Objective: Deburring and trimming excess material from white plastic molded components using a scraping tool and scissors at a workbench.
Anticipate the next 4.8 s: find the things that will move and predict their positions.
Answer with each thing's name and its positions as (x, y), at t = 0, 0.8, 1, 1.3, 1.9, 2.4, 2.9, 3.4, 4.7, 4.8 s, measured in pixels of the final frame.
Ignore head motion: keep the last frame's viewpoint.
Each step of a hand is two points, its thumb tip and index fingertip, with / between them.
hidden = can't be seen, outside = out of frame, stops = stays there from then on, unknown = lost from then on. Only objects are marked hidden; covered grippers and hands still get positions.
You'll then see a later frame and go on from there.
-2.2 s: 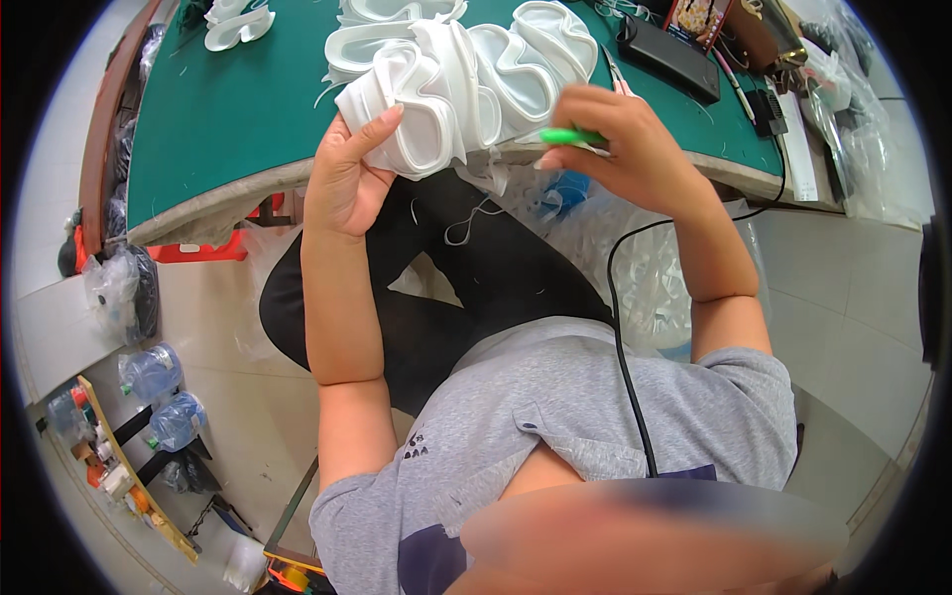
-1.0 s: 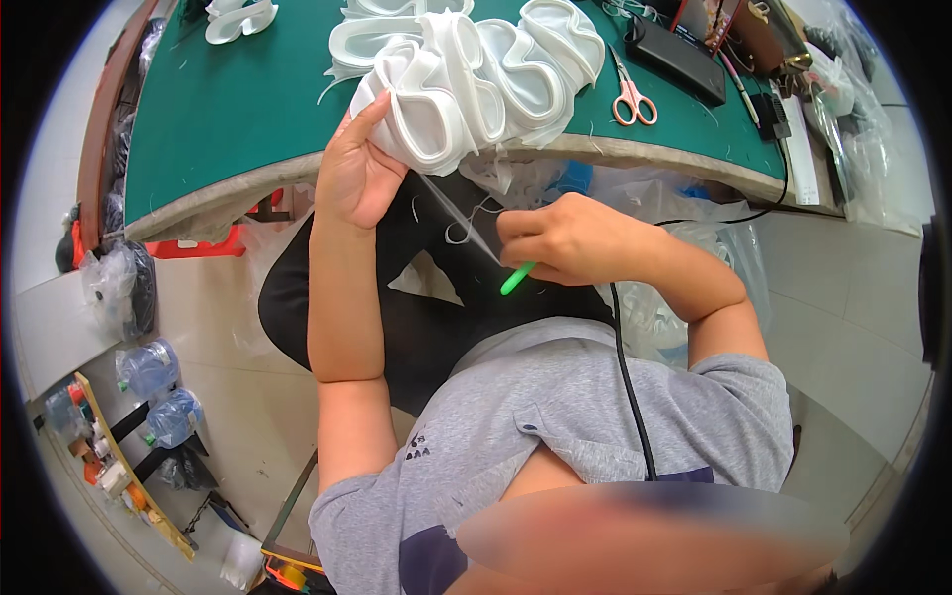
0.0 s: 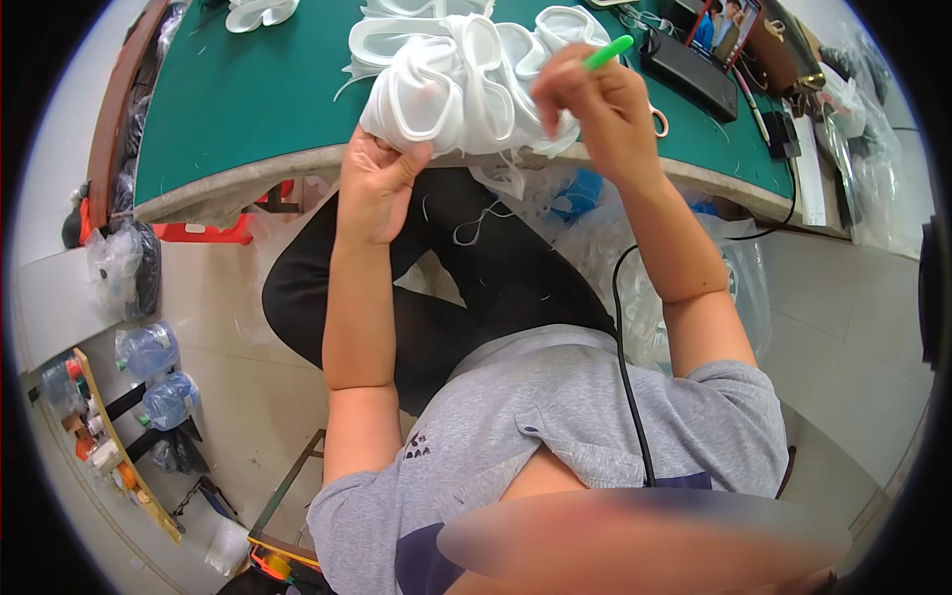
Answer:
strip of white molded goggle frames: (461, 79) (448, 75) (469, 83) (491, 77) (466, 95) (476, 97) (471, 98) (473, 101) (466, 97) (463, 94)
green-handled scraping tool: (605, 55) (548, 169) (549, 179) (552, 195) (556, 228) (728, 50) (619, 137) (627, 155) (660, 72) (677, 69)
white plastic offcut: hidden hidden (506, 16) (534, 3) (460, 222) (742, 22) (549, 212) hidden hidden hidden
left hand: (430, 145)/(403, 88) (437, 154)/(412, 99) (434, 168)/(422, 123) (412, 177)/(431, 135) (402, 111)/(452, 101) (398, 110)/(446, 120) (368, 125)/(344, 121) (494, 188)/(483, 169) (433, 174)/(438, 153) (428, 165)/(435, 151)
right hand: (556, 71)/(538, 99) (485, 115)/(472, 106) outside outside (518, 276)/(510, 268) (707, 20)/(696, 15) (604, 170)/(602, 170) (595, 179)/(594, 167) (626, 45)/(615, 54) (656, 43)/(637, 47)

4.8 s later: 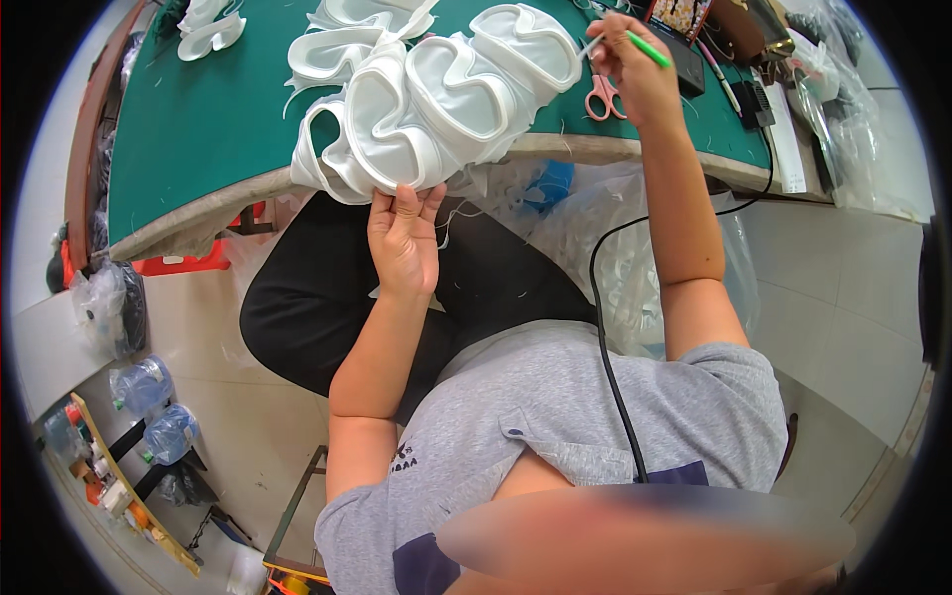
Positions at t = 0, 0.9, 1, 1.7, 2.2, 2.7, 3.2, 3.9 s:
strip of white molded goggle frames: (421, 94) (412, 108) (412, 110) (391, 116) (426, 107) (421, 91) (404, 87) (397, 93)
green-handled scraping tool: (644, 48) (604, 137) (557, 124) (516, 161) (636, 123) (773, 99) (609, 141) (549, 82)
white plastic offcut: hidden hidden hidden hidden (432, 22) (697, 284) (493, 193) hidden
left hand: (391, 171)/(398, 155) (403, 186)/(386, 153) (403, 186)/(384, 155) (410, 192)/(393, 165) (321, 185)/(381, 168) (321, 83)/(327, 42) (368, 132)/(351, 116) (419, 148)/(378, 101)
right hand: (619, 22)/(600, 28) (538, 140)/(515, 131) (489, 150)/(480, 149) (452, 127)/(436, 122) outside (710, 158)/(708, 156) (552, 176)/(552, 175) (482, 107)/(474, 104)

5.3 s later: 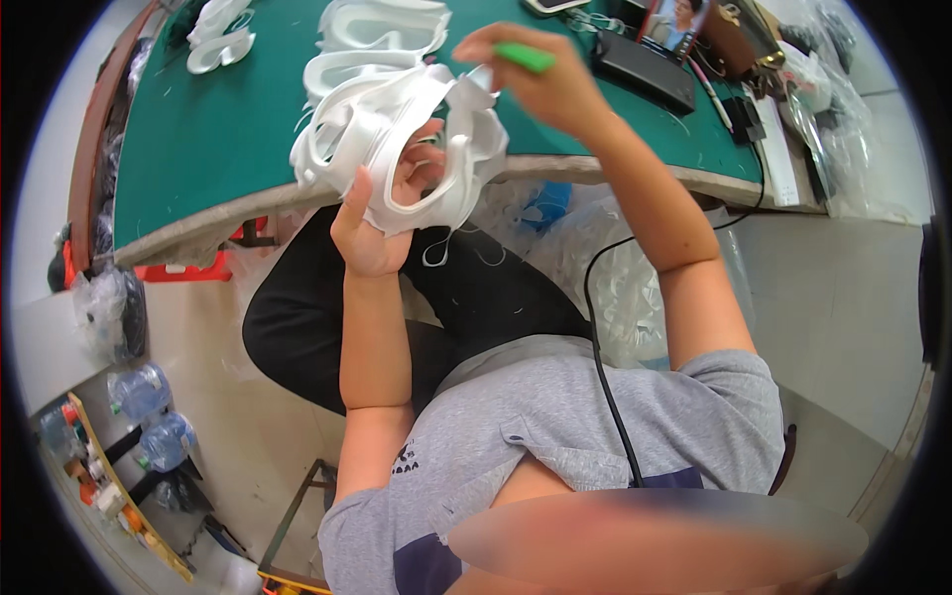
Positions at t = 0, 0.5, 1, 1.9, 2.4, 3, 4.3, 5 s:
strip of white molded goggle frames: (390, 119) (414, 126) (404, 132) (390, 138) (385, 148) (388, 148) (385, 143) (375, 159)
green-handled scraping tool: (521, 57) (611, 251) (534, 205) (550, 174) (525, 205) (509, 205) (597, 174) (480, 162)
white plastic offcut: (473, 101) (539, 205) hidden hidden hidden hidden hidden hidden
left hand: (355, 178)/(403, 117) (341, 156)/(371, 111) (430, 182)/(372, 125) (403, 183)/(373, 144) (421, 185)/(378, 145) (427, 186)/(382, 144) (396, 179)/(377, 150) (418, 179)/(377, 153)
right hand: (474, 58)/(471, 61) (552, 232)/(567, 201) (496, 192)/(476, 154) (484, 187)/(469, 176) (483, 180)/(474, 167) (481, 188)/(471, 179) (533, 167)/(531, 152) (437, 157)/(431, 136)

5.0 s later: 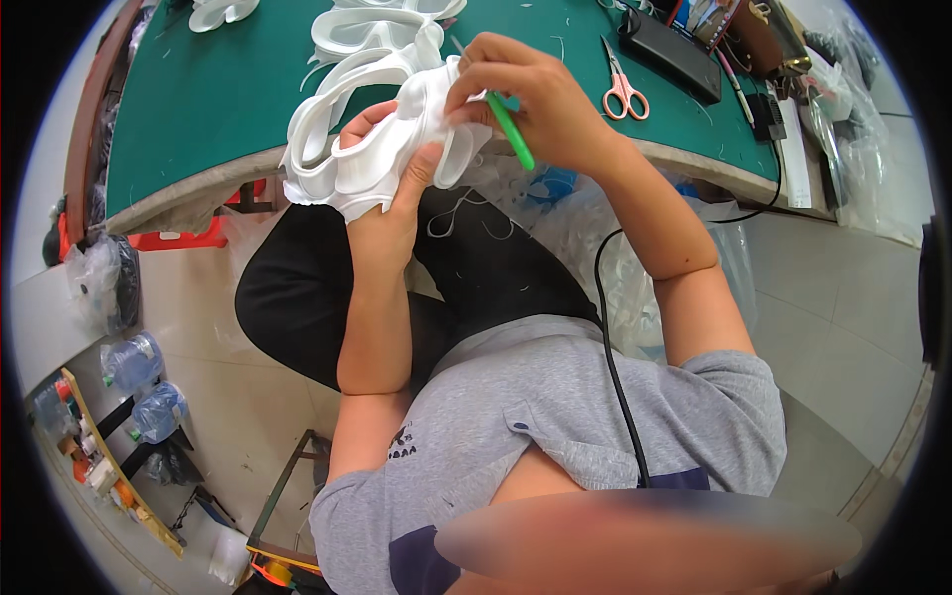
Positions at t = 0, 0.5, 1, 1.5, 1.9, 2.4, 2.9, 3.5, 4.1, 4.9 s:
strip of white molded goggle frames: (393, 116) (390, 118) (385, 108) (388, 98) (395, 99) (399, 102) (397, 103) (393, 96) (395, 106) (400, 113)
green-handled scraping tool: (507, 128) (517, 123) (636, 157) (525, 77) (597, 91) (584, 111) (572, 139) (753, 11) (505, 124) (522, 107)
left hand: (439, 140)/(395, 110) (445, 142)/(399, 109) (356, 125)/(369, 109) (366, 133)/(374, 107) (427, 158)/(396, 105) (424, 148)/(400, 100) (429, 157)/(401, 110) (408, 163)/(387, 110) (420, 160)/(411, 111) (460, 180)/(439, 91)
right hand: (460, 118)/(457, 96) (476, 105)/(460, 87) (559, 162)/(583, 130) (474, 69)/(476, 54) (552, 50)/(532, 22) (502, 142)/(502, 127) (490, 164)/(497, 147) outside (471, 113)/(485, 93) (484, 97)/(508, 93)

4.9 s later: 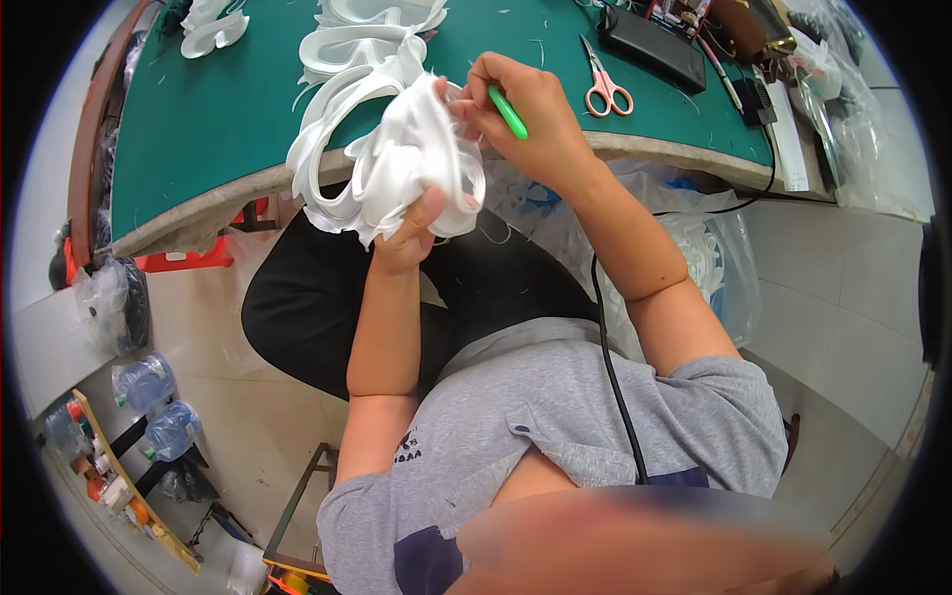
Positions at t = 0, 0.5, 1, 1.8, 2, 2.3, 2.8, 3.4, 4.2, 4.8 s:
strip of white molded goggle frames: (387, 126) (380, 130) (385, 125) (382, 126) (380, 130) (379, 133) (377, 130) (376, 132) (371, 136) (370, 139)
green-handled scraping tool: (506, 112) (593, 317) (605, 142) (546, 167) (543, 171) (538, 159) (608, 91) (586, 129) (509, 204) (501, 215)
pink-handled scissors: (602, 85) (602, 85) (602, 85) (602, 85) (602, 85) (602, 85) (602, 85) (552, 112) (465, 205) (459, 211)
left hand: (447, 187)/(424, 102) (393, 139)/(400, 82) (470, 185)/(445, 118) (381, 146)/(404, 121) (405, 156)/(401, 124) (416, 155)/(410, 133) (394, 147)/(381, 119) (397, 160)/(397, 131) (378, 172)/(361, 136) (377, 172)/(355, 143)
right hand: (468, 105)/(491, 99) (544, 250)/(550, 254) (540, 104)/(570, 111) (467, 173)/(517, 153) (464, 174)/(515, 154) (478, 152)/(509, 140) (552, 71)/(545, 61) (573, 138)/(571, 115) (484, 227)/(472, 199) (474, 229)/(467, 204)

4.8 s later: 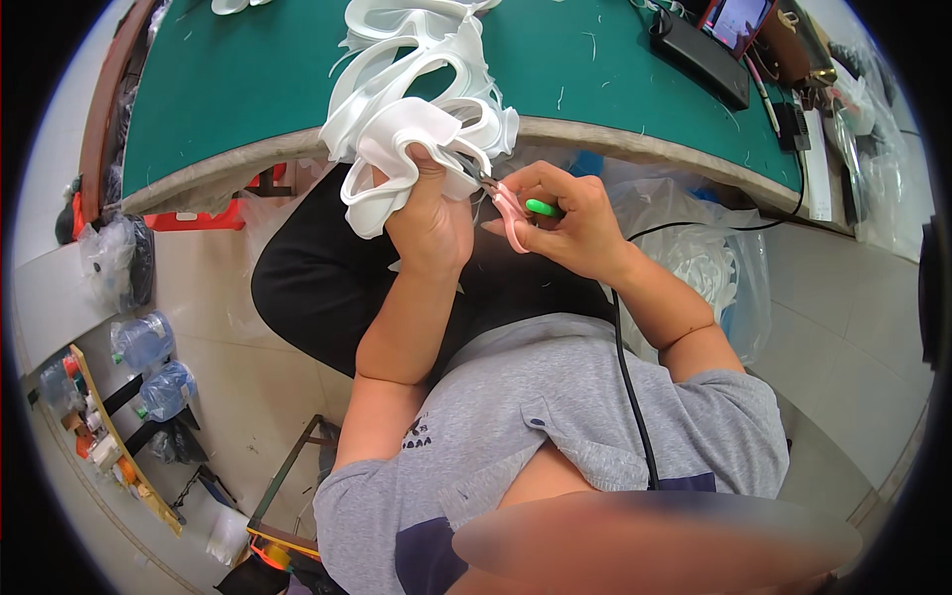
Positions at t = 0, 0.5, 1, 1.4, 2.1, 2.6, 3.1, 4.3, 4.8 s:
strip of white molded goggle frames: (414, 112) (414, 112) (413, 112) (412, 111) (419, 105) (427, 99) (425, 112) (413, 154) (315, 178)
green-handled scraping tool: (540, 207) (538, 210) (537, 212) (534, 213) (551, 197) (600, 128) (576, 65) (652, 62) hidden
pink-handled scissors: (498, 198) (496, 199) (493, 198) (491, 199) (510, 189) (566, 120) (517, 62) (636, 79) (631, 79)
left hand: (419, 146)/(396, 114) (414, 147)/(392, 115) (413, 147)/(392, 116) (412, 149)/(391, 119) (437, 138)/(423, 104) (444, 137)/(428, 91) (486, 154)/(466, 109) (469, 333)/(480, 254) (270, 365)/(250, 296)
right hand: (510, 217)/(506, 191) (509, 219)/(505, 194) (508, 219)/(504, 195) (507, 221)/(502, 195) (520, 210)/(516, 184) (544, 155)/(546, 110) (524, 78)/(528, 41) (635, 62)/(634, 42) outside

